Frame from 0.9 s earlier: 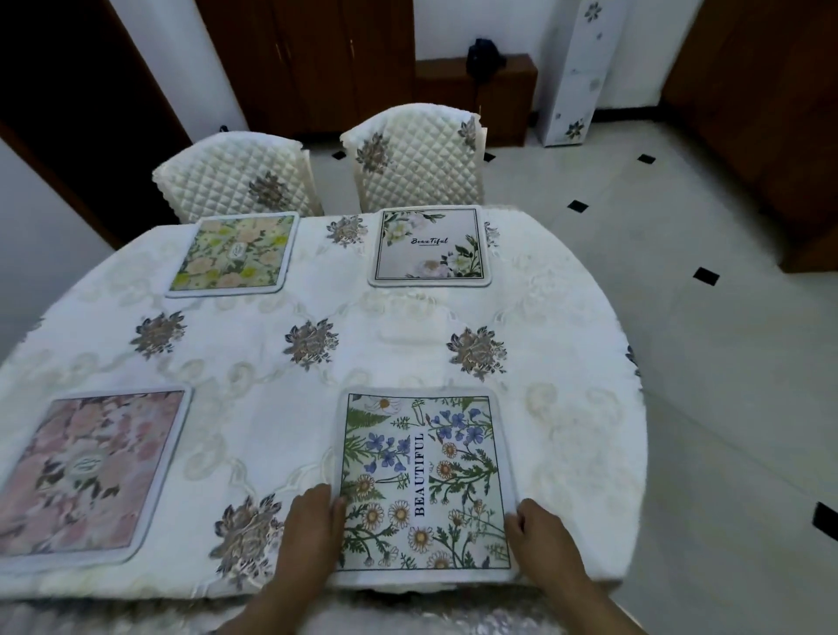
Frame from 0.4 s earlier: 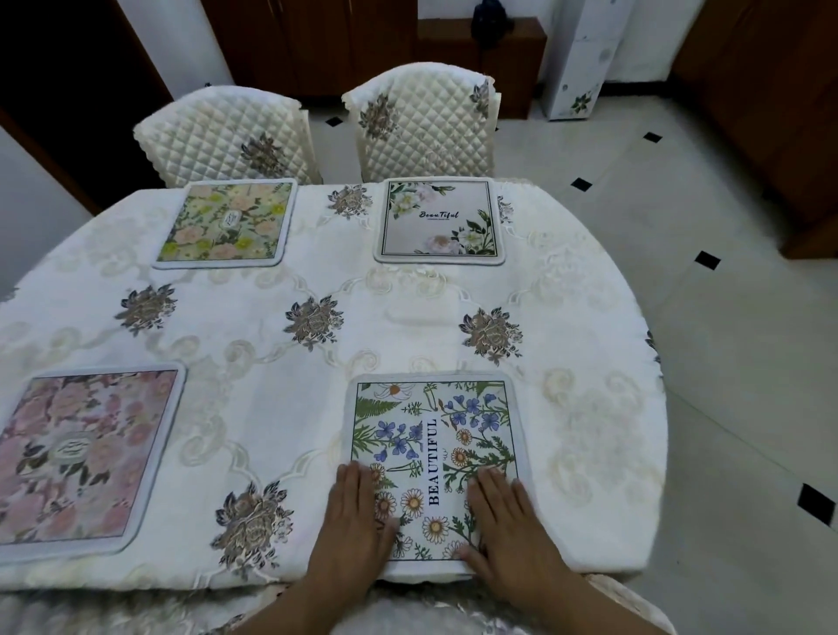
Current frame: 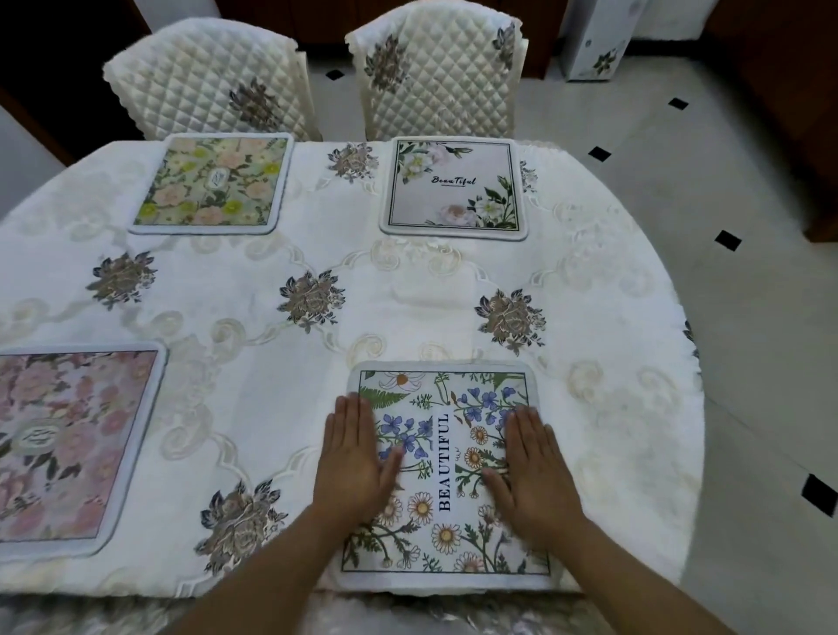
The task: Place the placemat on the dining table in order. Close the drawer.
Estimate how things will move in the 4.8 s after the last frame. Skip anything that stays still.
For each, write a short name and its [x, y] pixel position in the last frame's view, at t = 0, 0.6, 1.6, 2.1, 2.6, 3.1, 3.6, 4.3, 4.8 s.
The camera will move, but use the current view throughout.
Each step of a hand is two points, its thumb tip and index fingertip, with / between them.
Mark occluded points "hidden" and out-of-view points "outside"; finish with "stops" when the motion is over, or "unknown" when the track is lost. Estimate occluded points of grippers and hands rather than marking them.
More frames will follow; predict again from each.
left hand: [398, 444]/[362, 399] [424, 392]/[422, 357] [416, 540]/[386, 470] [391, 507]/[373, 459] [388, 464]/[364, 444] [472, 396]/[449, 388] [728, 429]/[729, 425] outside outside
right hand: [487, 465]/[513, 413] [431, 389]/[435, 352] [448, 556]/[453, 489] [523, 526]/[521, 479] [557, 475]/[562, 466] [726, 467]/[744, 470] outside outside outside

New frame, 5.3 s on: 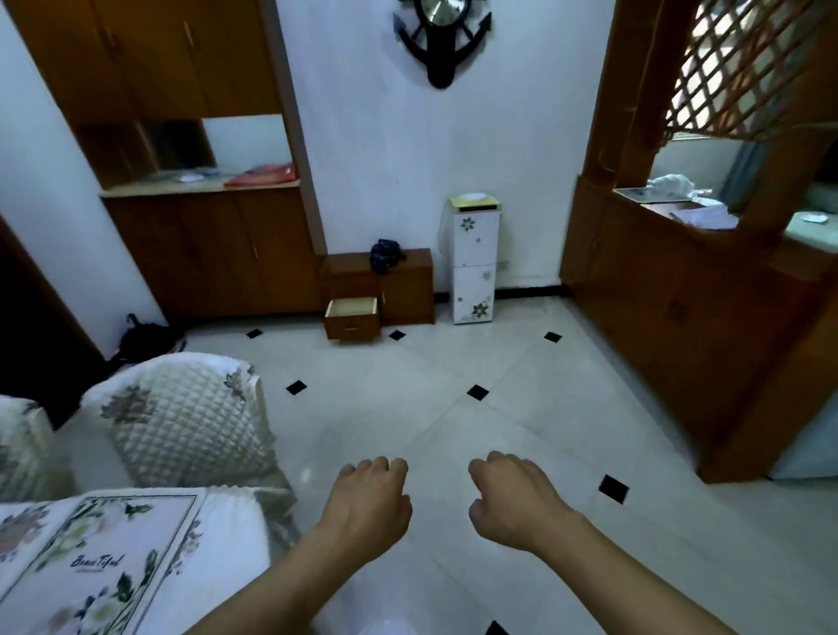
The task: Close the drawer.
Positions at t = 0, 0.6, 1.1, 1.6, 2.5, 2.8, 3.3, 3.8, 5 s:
left hand: [406, 493]/[397, 487] [374, 357]/[362, 358] [356, 273]/[348, 273] [345, 242]/[340, 243] [320, 229]/[317, 230] [323, 236]/[320, 238] [340, 292]/[340, 289] [344, 320]/[344, 318] [346, 305]/[344, 305]
right hand: [482, 499]/[493, 499] [421, 346]/[424, 341] [395, 270]/[399, 267] [377, 244]/[378, 241] [344, 234]/[346, 235] [342, 239]/[343, 241] [350, 288]/[353, 290] [357, 319]/[360, 317] [362, 306]/[360, 302]

